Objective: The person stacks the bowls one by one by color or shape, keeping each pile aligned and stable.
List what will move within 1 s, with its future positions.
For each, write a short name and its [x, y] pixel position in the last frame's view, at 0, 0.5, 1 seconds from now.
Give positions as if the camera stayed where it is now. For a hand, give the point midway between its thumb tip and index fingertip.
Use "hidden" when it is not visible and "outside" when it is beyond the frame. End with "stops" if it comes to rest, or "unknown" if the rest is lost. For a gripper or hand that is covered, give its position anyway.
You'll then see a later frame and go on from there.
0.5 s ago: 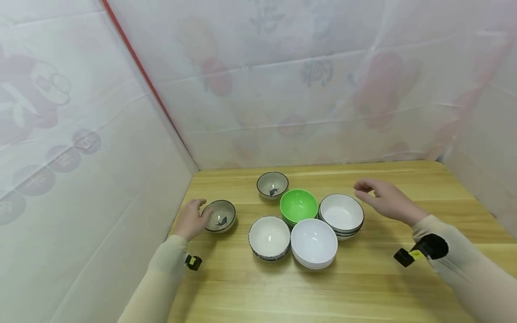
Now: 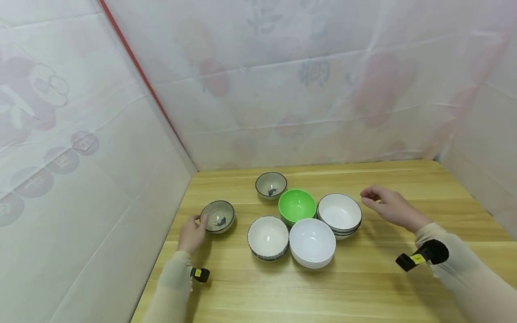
gray ceramic bowl with dark rim: [217, 217] [218, 217] [229, 213]
left hand: [203, 217] [205, 220] [216, 216]
right hand: [368, 199] [365, 197] [353, 185]

